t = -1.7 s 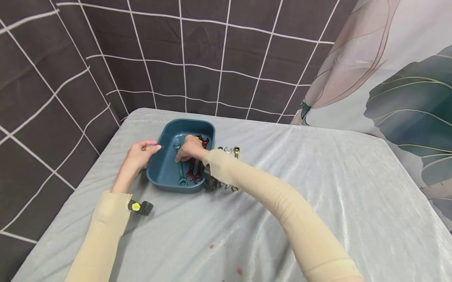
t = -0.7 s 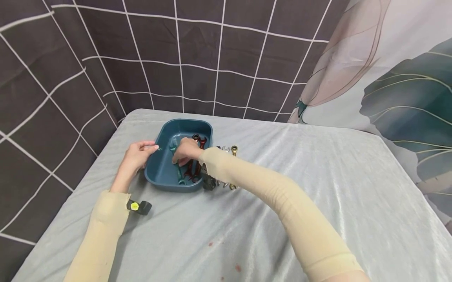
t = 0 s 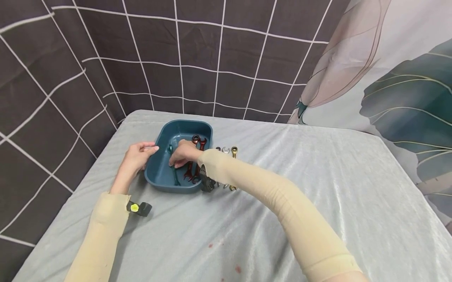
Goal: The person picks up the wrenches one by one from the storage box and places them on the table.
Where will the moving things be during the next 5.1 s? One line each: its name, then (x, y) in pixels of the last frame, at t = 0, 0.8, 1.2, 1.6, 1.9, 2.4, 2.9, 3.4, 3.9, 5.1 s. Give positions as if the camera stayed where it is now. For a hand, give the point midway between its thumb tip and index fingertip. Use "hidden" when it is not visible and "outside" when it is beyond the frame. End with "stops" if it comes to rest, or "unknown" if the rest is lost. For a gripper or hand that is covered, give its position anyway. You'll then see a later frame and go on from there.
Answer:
green combination wrench: (174, 166) (175, 166) (175, 165) (174, 164) (174, 161) (175, 158) (178, 155) (186, 152) (195, 149) (214, 142)
right hand: (175, 161) (175, 163) (176, 162) (173, 161) (172, 160) (175, 155) (178, 150) (187, 146) (196, 143) (217, 137)

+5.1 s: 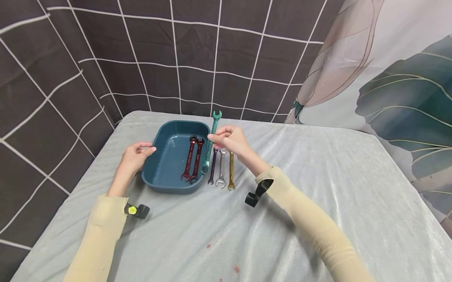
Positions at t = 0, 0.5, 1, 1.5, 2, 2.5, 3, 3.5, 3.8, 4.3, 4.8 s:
green combination wrench: (211, 142) (221, 147) (228, 153) (235, 159) (239, 163) (240, 165) stops
right hand: (214, 137) (224, 142) (230, 149) (238, 153) (241, 158) (242, 160) (241, 161) (242, 162) (243, 160) stops

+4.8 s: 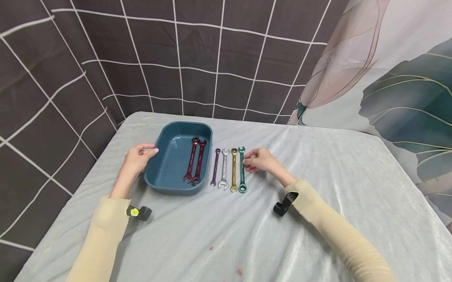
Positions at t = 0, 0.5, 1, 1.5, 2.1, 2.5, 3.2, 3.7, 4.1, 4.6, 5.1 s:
right hand: (247, 161) (246, 159) (241, 156) (233, 153) (224, 149) (216, 147) (200, 144) (193, 143) (191, 143) (189, 144) (192, 148)

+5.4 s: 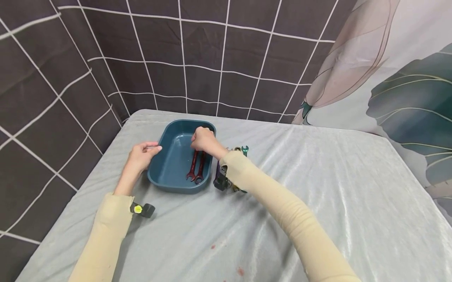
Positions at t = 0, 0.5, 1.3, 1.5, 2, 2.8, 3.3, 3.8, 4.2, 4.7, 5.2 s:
red combination wrench: (194, 158) (195, 158) (194, 158) (193, 158) (193, 159) (191, 158) (188, 158) (187, 159) (186, 159) stops
right hand: (197, 146) (197, 146) (197, 146) (195, 150) (194, 150) (194, 150) (192, 151) (190, 153) (188, 154) (186, 155) (185, 151)

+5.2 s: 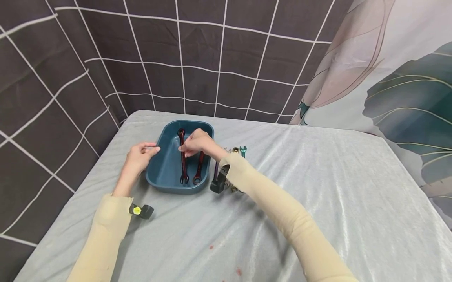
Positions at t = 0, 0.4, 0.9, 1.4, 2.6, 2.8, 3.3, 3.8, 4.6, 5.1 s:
red combination wrench: (183, 156) (186, 153) (194, 152) (205, 153) (231, 162) (235, 164) (245, 166) (250, 169) (252, 172) (253, 172)
right hand: (184, 151) (185, 146) (193, 144) (205, 146) (233, 156) (237, 157) (246, 160) (253, 163) stops

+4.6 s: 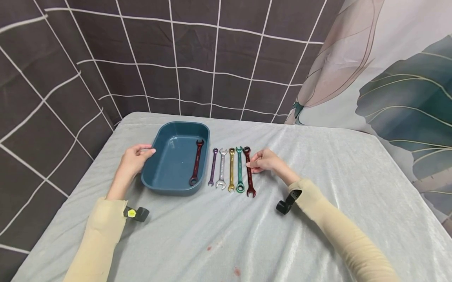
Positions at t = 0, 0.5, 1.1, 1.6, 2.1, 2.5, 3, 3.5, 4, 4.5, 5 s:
right hand: (251, 165) (251, 166) (252, 167) (254, 166) (252, 164) (244, 158) (232, 151) (221, 147) (209, 144) (198, 143) (192, 143)

